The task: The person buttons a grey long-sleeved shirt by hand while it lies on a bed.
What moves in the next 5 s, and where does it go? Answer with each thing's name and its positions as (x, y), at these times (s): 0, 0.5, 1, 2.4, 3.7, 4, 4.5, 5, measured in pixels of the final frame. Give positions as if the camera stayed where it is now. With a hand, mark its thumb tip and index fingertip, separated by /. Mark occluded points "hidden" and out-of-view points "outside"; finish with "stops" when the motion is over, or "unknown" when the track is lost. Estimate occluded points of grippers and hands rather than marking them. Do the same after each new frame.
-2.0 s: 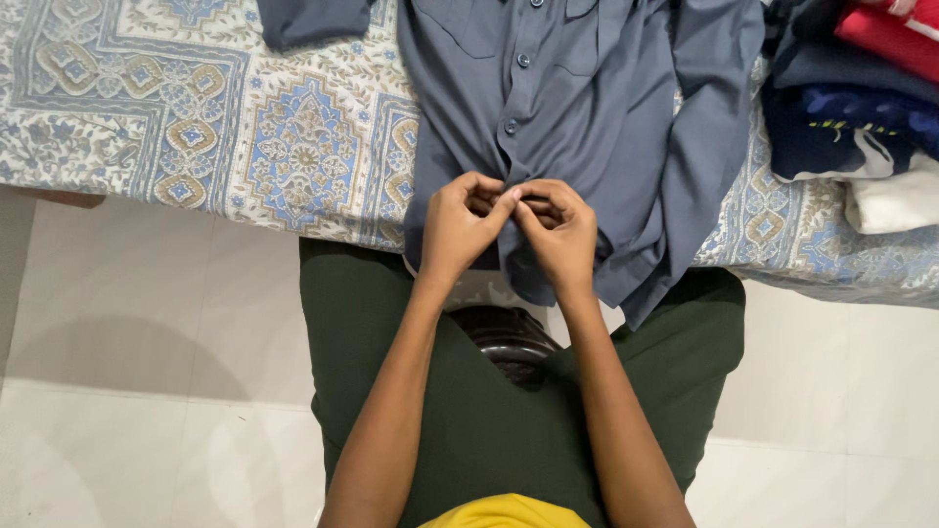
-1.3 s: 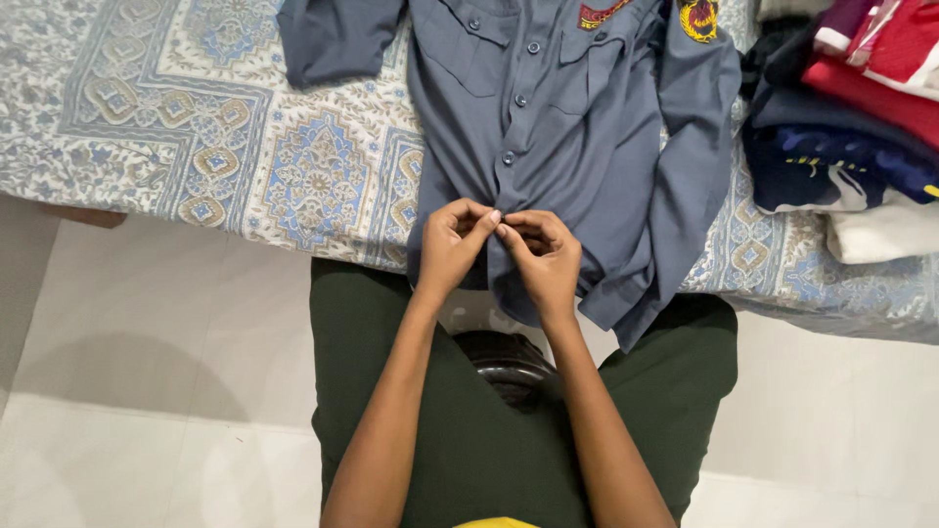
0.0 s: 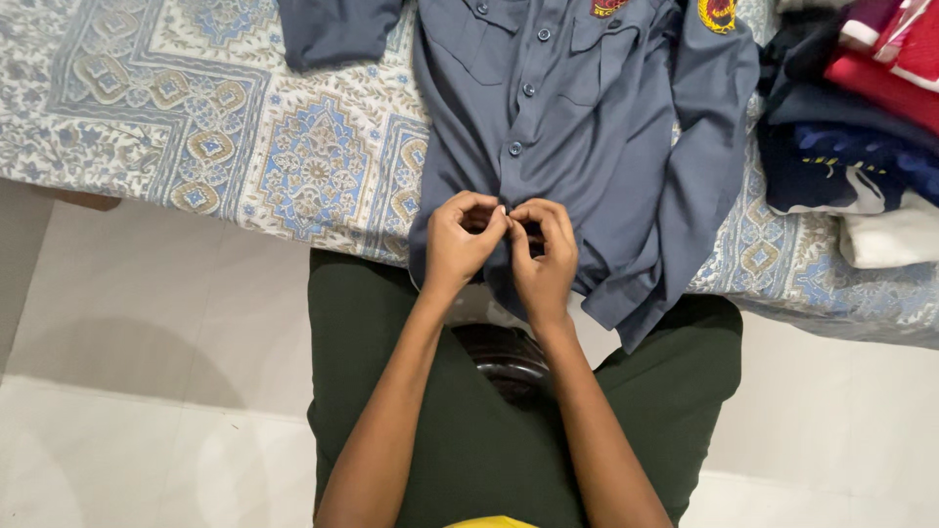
left hand: (503, 209)/(501, 208) (507, 213)/(505, 206) (504, 213)/(504, 209) (502, 214)/(496, 212) (513, 211)/(503, 213) (512, 204)/(505, 197) (469, 236)/(463, 229) (486, 248)/(476, 238)
right hand: (512, 220)/(517, 215) (513, 218)/(518, 216) (513, 221)/(519, 219) (515, 222)/(523, 218) (531, 209)/(531, 205) (530, 210)/(531, 206) (530, 215)/(533, 210) (491, 266)/(506, 243)

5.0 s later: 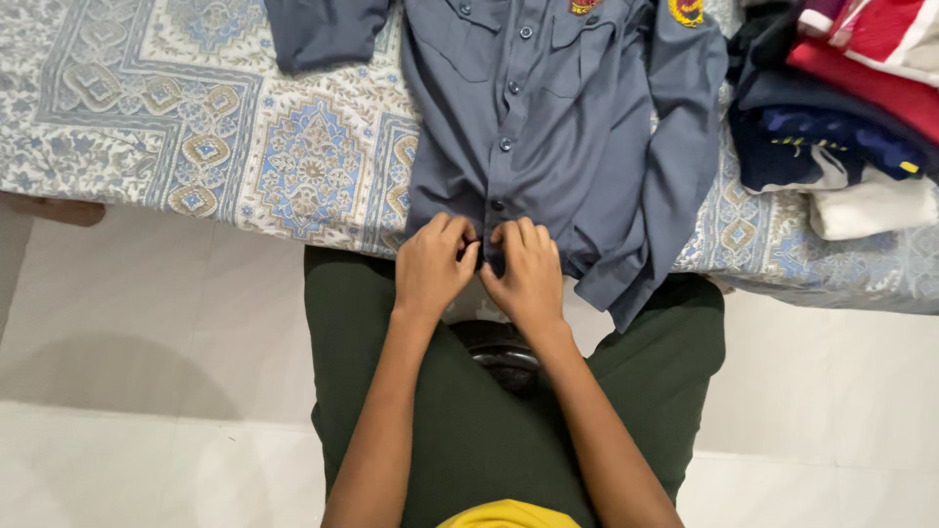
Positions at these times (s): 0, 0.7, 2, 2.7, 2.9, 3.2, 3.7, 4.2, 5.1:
left hand: (480, 245)/(471, 236) (496, 252)/(489, 250) (502, 255)/(498, 254) (499, 254)/(499, 255) (501, 250)/(499, 251) (500, 242)/(499, 243) (514, 248)/(507, 241) (507, 237)/(503, 231) (511, 239)/(508, 229)
right hand: (485, 263)/(500, 239) (528, 263)/(528, 247) (517, 261)/(527, 244) (517, 257)/(525, 244) (518, 259)/(524, 243) (525, 257)/(524, 241) (521, 255)/(527, 240) (516, 251)/(522, 237) (522, 243)/(525, 235)

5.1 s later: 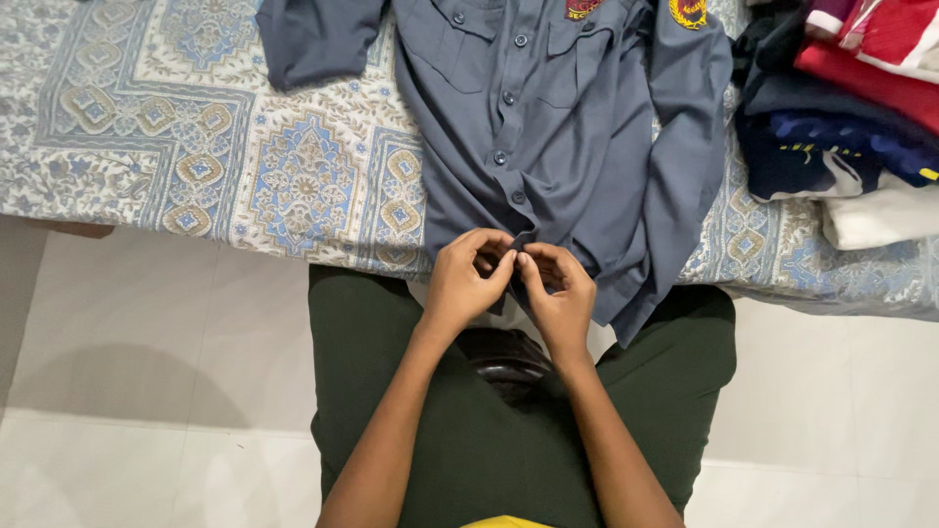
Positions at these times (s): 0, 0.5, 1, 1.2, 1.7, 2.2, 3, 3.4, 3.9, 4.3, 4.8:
left hand: (512, 253)/(510, 243) (514, 257)/(508, 253) (510, 258)/(504, 253) (509, 256)/(502, 250) (509, 256)/(505, 250) (500, 250)/(482, 266) (487, 269)/(483, 258) (460, 260)/(451, 274) (455, 234)/(447, 222) (432, 209)/(435, 195) outside
right hand: (524, 256)/(528, 248) (525, 260)/(527, 254) (522, 265)/(525, 255) (520, 263)/(521, 254) (527, 260)/(526, 253) (541, 253)/(544, 238) (491, 328)/(508, 285) (488, 343)/(489, 328) (532, 270)/(545, 236) (572, 235)/(573, 222) outside

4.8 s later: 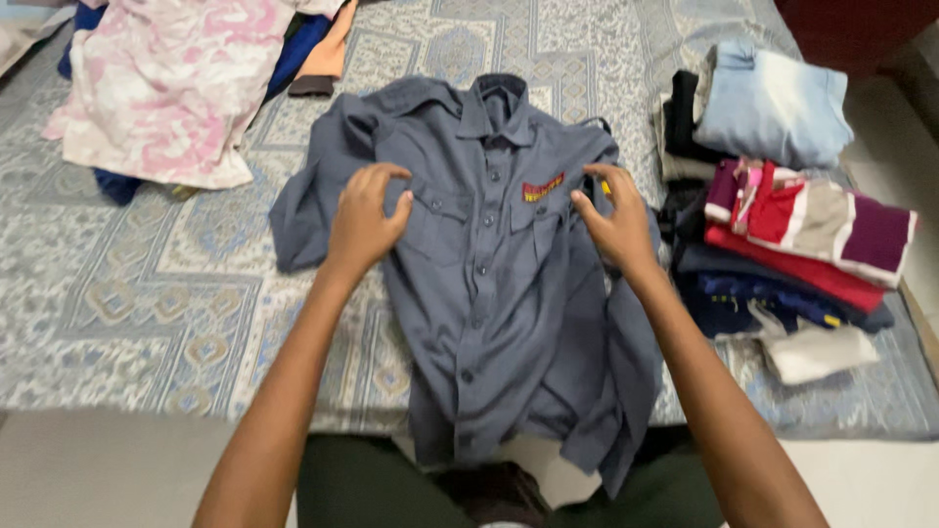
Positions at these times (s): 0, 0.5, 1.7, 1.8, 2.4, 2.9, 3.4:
grey long-sleeved shirt: (503, 295) (503, 322) (498, 374) (498, 360) (502, 198) outside (467, 129)
left hand: (405, 196)/(400, 175) (413, 137)/(381, 96) (452, 336)/(425, 278) (453, 325)/(435, 285) (460, 138)/(456, 142) outside (373, 245)/(368, 204)
right hand: (576, 198)/(589, 171) (563, 165)/(592, 154) (534, 348)/(564, 286) (533, 336)/(557, 283) (561, 139)/(542, 132) outside (596, 260)/(605, 218)

